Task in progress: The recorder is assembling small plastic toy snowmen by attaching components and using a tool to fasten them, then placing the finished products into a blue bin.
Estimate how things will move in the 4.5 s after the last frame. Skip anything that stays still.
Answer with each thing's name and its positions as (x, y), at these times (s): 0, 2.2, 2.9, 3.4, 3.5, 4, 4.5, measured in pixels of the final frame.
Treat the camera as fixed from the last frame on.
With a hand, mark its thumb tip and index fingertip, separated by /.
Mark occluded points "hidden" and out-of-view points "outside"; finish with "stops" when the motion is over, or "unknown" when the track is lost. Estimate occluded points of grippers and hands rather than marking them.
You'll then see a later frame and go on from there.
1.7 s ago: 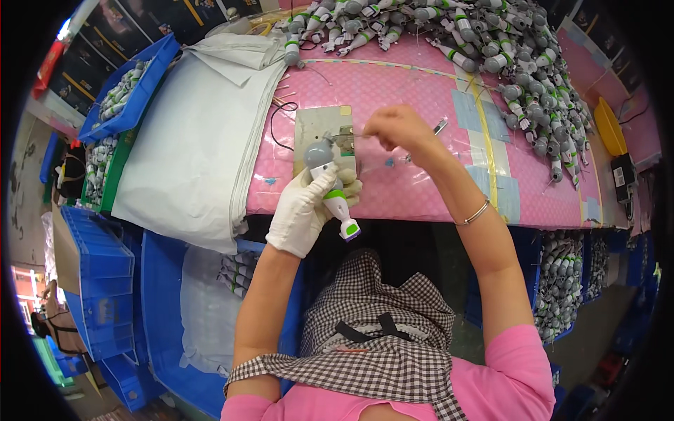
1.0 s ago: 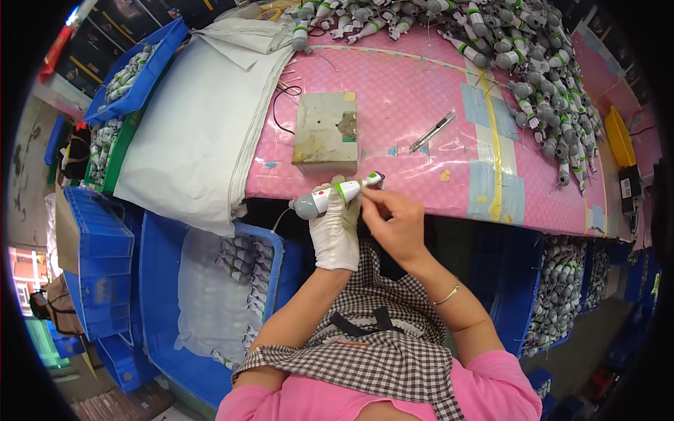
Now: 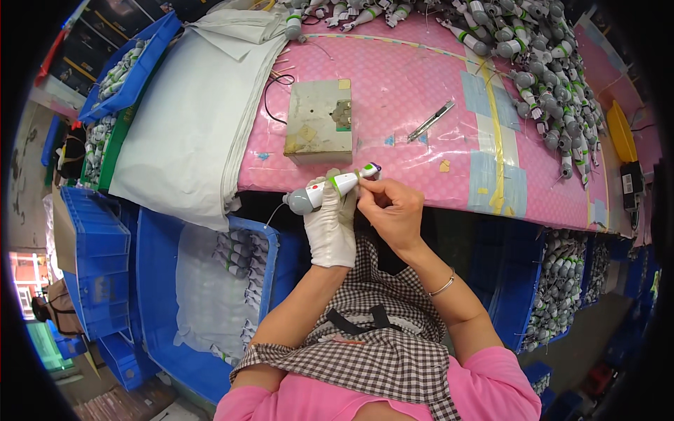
white and green toy snowman: (332, 187) (298, 187) (286, 220) (274, 251) (274, 251) (282, 253) (284, 265)
thin cotton swab: (360, 180) (406, 114) stops
left hand: (323, 182)/(327, 174) (257, 174)/(304, 168) (222, 203)/(278, 194) (278, 269)/(273, 240) (278, 270)/(272, 241) (280, 266)/(280, 246) (290, 280)/(285, 256)
right hand: (360, 193)/(360, 186) (329, 235)/(338, 205) (336, 228)/(335, 210) (324, 230)/(308, 199) (317, 238)/(299, 213) (313, 243)/(299, 218) (316, 247)/(295, 225)

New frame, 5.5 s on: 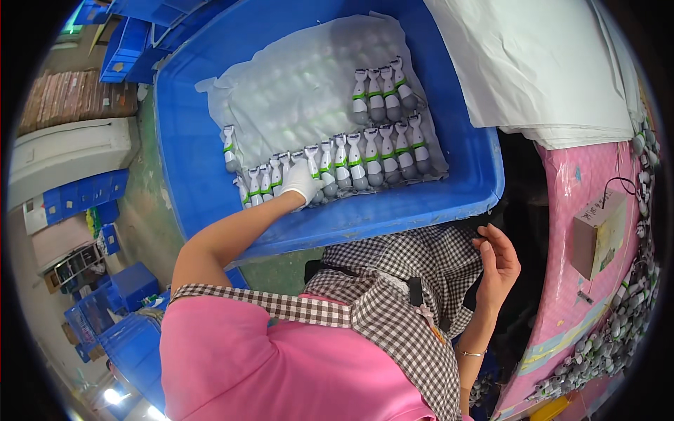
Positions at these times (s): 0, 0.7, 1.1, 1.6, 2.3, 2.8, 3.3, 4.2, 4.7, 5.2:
white and green toy snowman: hidden hidden hidden hidden hidden hidden hidden hidden (616, 334) (615, 251)
left hand: (325, 183)/(306, 169) (319, 186)/(305, 178) (268, 207)/(261, 203) (283, 209)/(281, 202) (345, 190)/(350, 179) (358, 183)/(356, 175) (400, 179)/(414, 172) (603, 281)/(617, 276) (620, 322)/(638, 303) (632, 233)/(630, 237)
right hand: (486, 243)/(491, 226) (464, 249)/(467, 233) (461, 247)/(463, 233) (449, 252)/(449, 238) (441, 253)/(441, 238) (430, 248)/(430, 233) (487, 306)/(493, 295) (592, 329)/(594, 325) unknown

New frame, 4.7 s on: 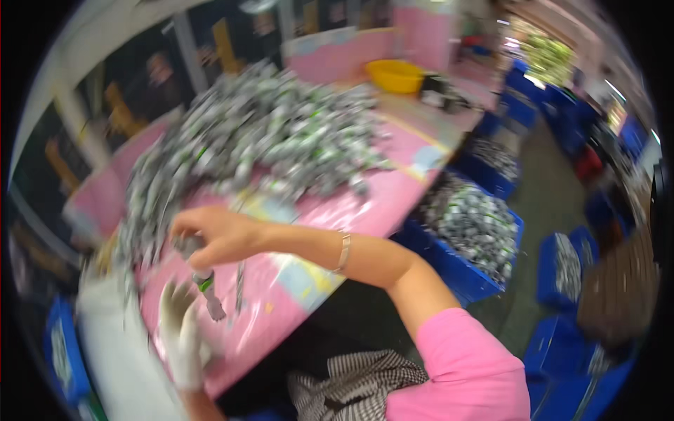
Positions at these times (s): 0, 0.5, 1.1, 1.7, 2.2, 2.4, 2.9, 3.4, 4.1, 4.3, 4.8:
white and green toy snowman: (202, 276) (193, 330) (212, 353) (250, 379) (227, 362) (225, 356) (226, 352) outside outside outside hidden
left hand: (189, 307)/(170, 280) (162, 337)/(167, 322) (168, 352)/(182, 335) (205, 370)/(232, 359) (201, 358)/(214, 352) (194, 353)/(212, 347) (198, 350)/(210, 343) outside outside outside outside
right hand: (202, 254)/(184, 232) (228, 339)/(214, 339) (247, 385)/(222, 381) (207, 310)/(205, 312) (213, 318)/(212, 314) (211, 315)/(210, 310) (212, 315)/(218, 314) (209, 319)/(197, 307) (244, 279)/(246, 276) (224, 223)/(222, 215) (196, 228)/(202, 218)

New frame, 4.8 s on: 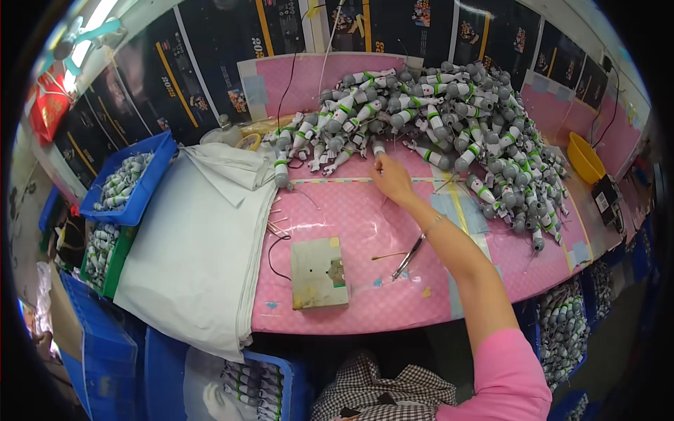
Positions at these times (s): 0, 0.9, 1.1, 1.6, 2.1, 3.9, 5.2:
white and green toy snowman: (379, 151) (329, 296) (327, 301) (332, 343) (330, 329) outside hidden
left hand: (221, 394)/(214, 387) (294, 285)/(315, 265) (294, 287)/(323, 270) (303, 318)/(341, 314) (337, 319)/(340, 318) outside (281, 259)/(264, 231)
right hand: (370, 171)/(380, 166) (383, 324)/(353, 299) (355, 353)/(348, 330) (370, 264)/(358, 261) (349, 267)/(347, 274) (410, 216)/(402, 208) (369, 178)/(355, 192)

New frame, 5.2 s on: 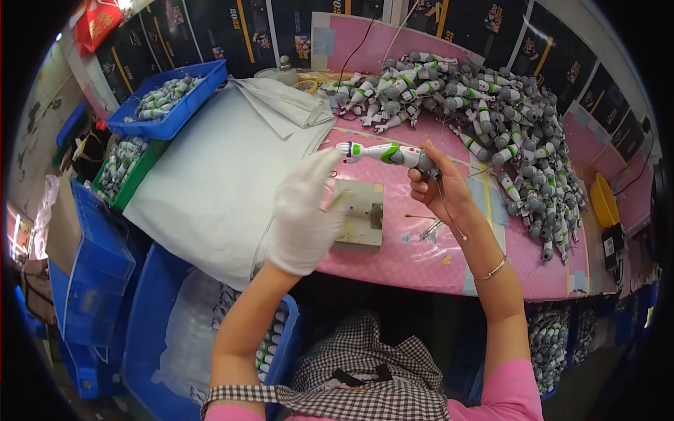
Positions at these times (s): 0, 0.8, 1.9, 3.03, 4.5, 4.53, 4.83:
white and green toy snowman: (390, 155) (360, 218) (355, 268) (190, 327) hidden hidden hidden
white and green toy snowman: hidden hidden hidden hidden (453, 147) (449, 150) (440, 198)
left hand: (339, 191)/(335, 158) (329, 201)/(356, 187) (371, 257)/(369, 257) (195, 326)/(186, 322) (212, 281)/(204, 271) (219, 264)/(210, 252) (422, 206)/(444, 174)
right hand: (433, 143)/(417, 152) (390, 272)/(381, 237) (391, 220)/(386, 219) (432, 207)/(428, 195) (467, 147)/(469, 144) (469, 148)/(468, 147) (466, 179)/(444, 190)

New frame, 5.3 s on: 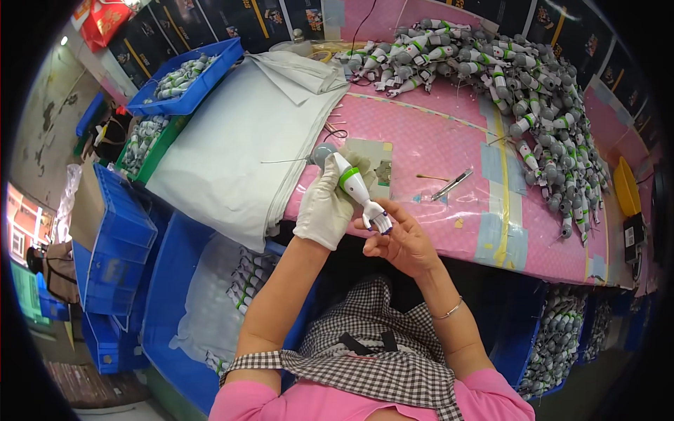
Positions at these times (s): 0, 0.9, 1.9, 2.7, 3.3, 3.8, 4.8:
white and green toy snowman: (350, 181) (337, 185) (340, 187) (338, 185) (320, 189) (364, 231) (357, 208)
thin cotton swab: (433, 178) (433, 178) (356, 185) (352, 190) (416, 165) hidden hidden
left hand: (329, 158)/(348, 153) (322, 174)/(318, 161) (342, 192)/(324, 182) (341, 191)/(325, 182) (279, 169)/(323, 151) (335, 191)/(388, 196) (361, 186)/(370, 188)
right hand: (392, 218)/(373, 202) (409, 199)/(407, 190) (358, 194)/(356, 186) (358, 197)/(355, 188) (423, 167)/(424, 162) (410, 163)/(397, 161) (397, 174)/(396, 187)

